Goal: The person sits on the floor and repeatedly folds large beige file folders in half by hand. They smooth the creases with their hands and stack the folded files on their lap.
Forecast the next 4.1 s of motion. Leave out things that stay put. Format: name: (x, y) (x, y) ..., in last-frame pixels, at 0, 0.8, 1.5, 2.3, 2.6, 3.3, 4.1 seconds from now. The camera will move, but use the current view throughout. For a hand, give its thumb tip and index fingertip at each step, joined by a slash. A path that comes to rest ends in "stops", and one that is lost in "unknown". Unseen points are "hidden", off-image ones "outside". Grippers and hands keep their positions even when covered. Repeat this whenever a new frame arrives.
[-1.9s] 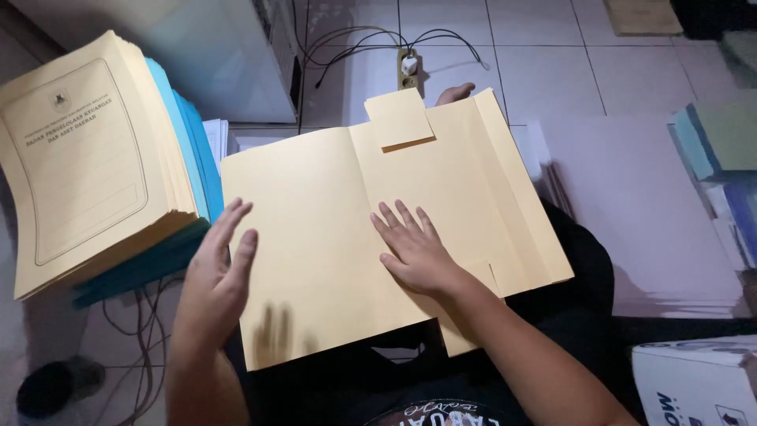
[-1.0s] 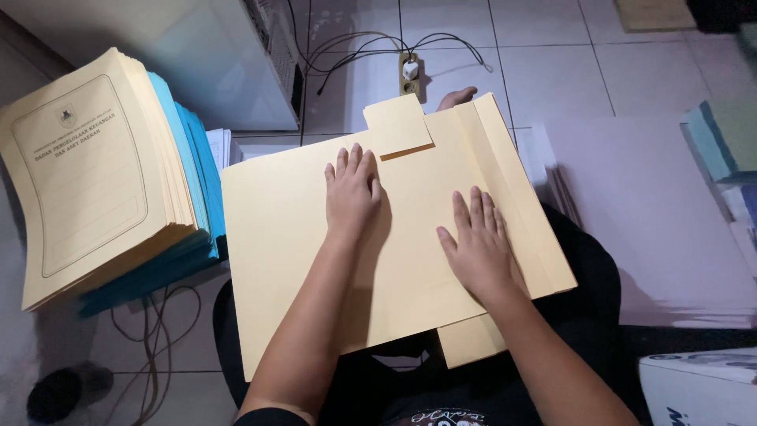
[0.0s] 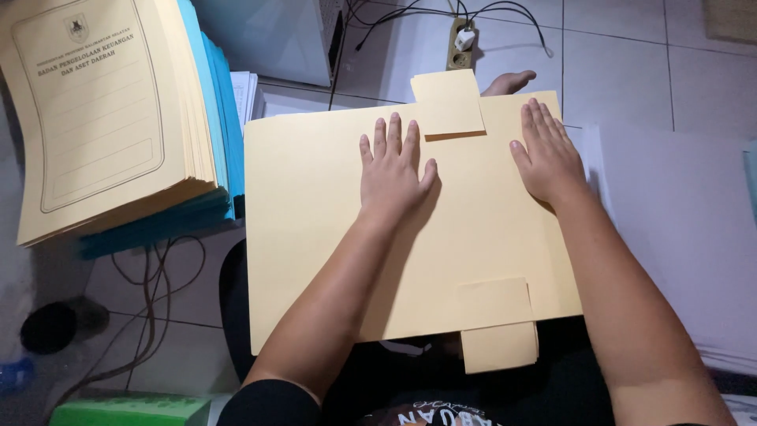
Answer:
left hand: (432, 163)/(414, 126) (435, 166)/(414, 127) (434, 164)/(415, 126) (435, 165)/(418, 127) (436, 166)/(423, 124) (414, 155)/(403, 120) (419, 148)/(401, 115)
right hand: (512, 143)/(524, 109) (513, 150)/(524, 117) (514, 243)/(525, 193) (471, 346)/(462, 256) (452, 219)/(460, 172) (421, 105)/(436, 101) (536, 255)/(552, 211)

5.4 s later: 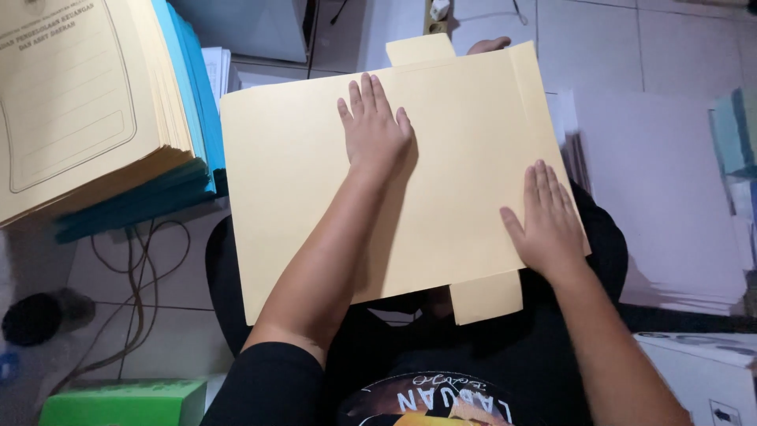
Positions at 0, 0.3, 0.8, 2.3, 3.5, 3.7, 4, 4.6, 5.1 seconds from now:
left hand: (400, 110)/(372, 79) (398, 115)/(376, 83) (449, 72)/(435, 75) (407, 134)/(398, 104) (404, 183)/(391, 149) (382, 91)/(365, 66) (392, 129)/(378, 98) (168, 141)/(130, 95) (150, 137)/(141, 112)
right hand: (505, 210)/(533, 168) (465, 222)/(502, 187) (480, 198)/(523, 167) (461, 65)/(480, 42) (497, 207)/(512, 170) (498, 208)/(514, 170) (500, 204)/(519, 169) (307, 189)/(303, 167) (311, 185)/(307, 167)

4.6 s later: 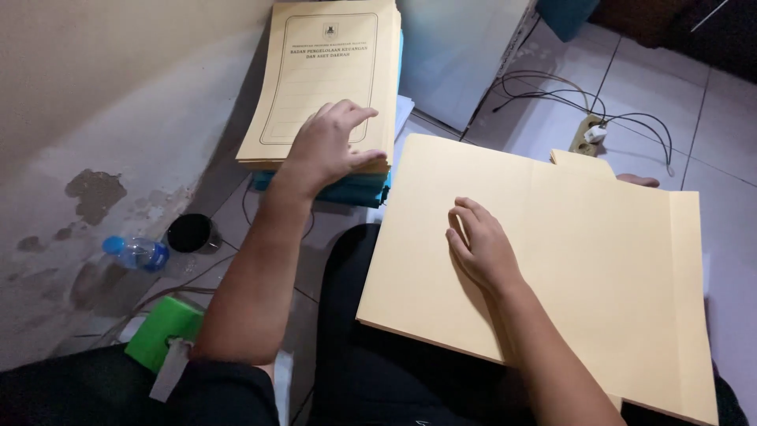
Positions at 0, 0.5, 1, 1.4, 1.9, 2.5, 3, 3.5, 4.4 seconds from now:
beige file folder: (538, 272) (534, 265) (537, 264) (519, 267) stops
beige file folder: (322, 83) (322, 83) (325, 86) (492, 215) (596, 280) (594, 282) (593, 282) (593, 282) (603, 265)
left hand: (384, 155)/(376, 115) (373, 147)/(372, 128) (363, 132)/(366, 136) (569, 344)/(558, 354) (524, 234)/(532, 220) (526, 271)/(532, 215) (527, 270)/(531, 213) (523, 275)/(529, 211) (530, 275)/(526, 212)
right hand: (449, 232)/(451, 213) (454, 231)/(455, 215) (453, 230)/(453, 214) (555, 250)/(544, 214) (660, 325)/(675, 293) (664, 328)/(680, 294) (662, 327)/(683, 292) (660, 327)/(683, 291) (599, 310)/(608, 291)

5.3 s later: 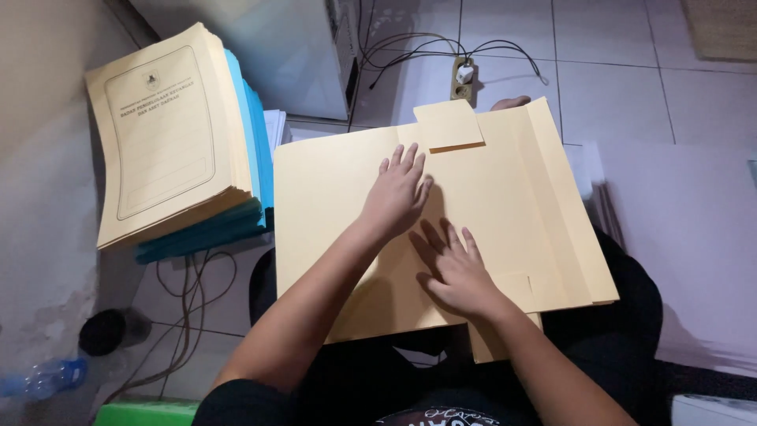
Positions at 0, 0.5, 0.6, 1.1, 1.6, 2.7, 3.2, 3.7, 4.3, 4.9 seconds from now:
beige file folder: (438, 225) (432, 226) (433, 228) (422, 229) (427, 229) (422, 225) (428, 226) (434, 230) (424, 227) (421, 229)
left hand: (430, 183)/(424, 157) (429, 173)/(417, 148) (430, 174)/(418, 149) (433, 176)/(415, 148) (439, 178)/(419, 148) (448, 187)/(434, 155) (442, 183)/(424, 147) (436, 179)/(419, 148) (435, 177)/(416, 146) (442, 180)/(419, 149)
right hand: (418, 276)/(410, 237) (465, 241)/(472, 208) (491, 236)/(500, 204) (528, 207)/(541, 179) (509, 143)/(517, 118) (487, 331)/(492, 252) (443, 153)/(444, 126) (422, 130)/(437, 126) (527, 177)/(537, 149) (520, 169)/(528, 142)

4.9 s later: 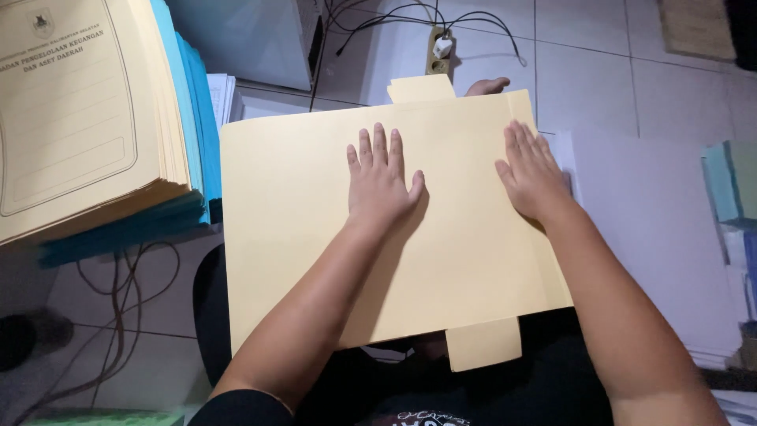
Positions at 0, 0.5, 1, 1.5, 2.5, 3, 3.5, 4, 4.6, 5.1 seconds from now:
beige file folder: (393, 222) (395, 220) (403, 233) (408, 219) (361, 268) (352, 254) (354, 253) (351, 263) stops
beige file folder: (57, 104) (57, 104) (57, 104) (57, 104) (57, 104) (57, 104) (61, 98) (116, 127) (471, 206) (466, 209)
left hand: (419, 174)/(394, 135) (415, 167)/(391, 132) (419, 295)/(408, 251) (389, 118)/(364, 99) (183, 158)/(158, 133) (158, 180)/(162, 156) (145, 165)/(147, 146) (159, 196)/(167, 154) (382, 204)/(382, 187) (398, 240)/(384, 176)
right hand: (498, 161)/(508, 132) (496, 159)/(512, 129) (497, 168)/(513, 140) (498, 172)/(518, 143) (277, 260)/(281, 207) (276, 256)/(279, 207) (277, 258)/(278, 208) (304, 210)/(283, 204) (530, 234)/(530, 201) (526, 234)/(525, 191)

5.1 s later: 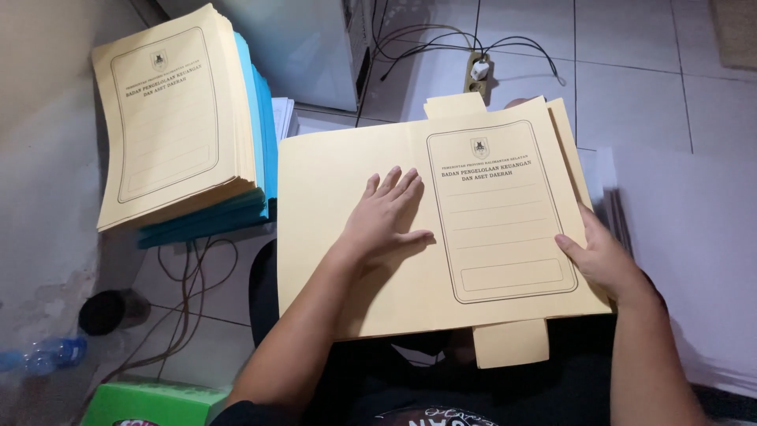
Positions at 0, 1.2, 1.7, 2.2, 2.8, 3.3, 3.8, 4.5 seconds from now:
beige file folder: (499, 213) (499, 217) (498, 215) (514, 196) (432, 225) (441, 226) (448, 218) (438, 223)
left hand: (432, 238)/(421, 180) (432, 246)/(419, 181) (431, 246)/(418, 181) (433, 228)/(421, 181) (281, 187)/(343, 163) (306, 228)/(301, 231) (369, 203)/(352, 190) (434, 173)/(426, 146)
right hand: (557, 236)/(558, 196) (567, 236)/(576, 200) (558, 230)/(563, 197) (513, 219)/(512, 204) (418, 276)/(421, 233) (417, 276)/(422, 233) (424, 275)/(423, 231) (491, 236)/(525, 203)

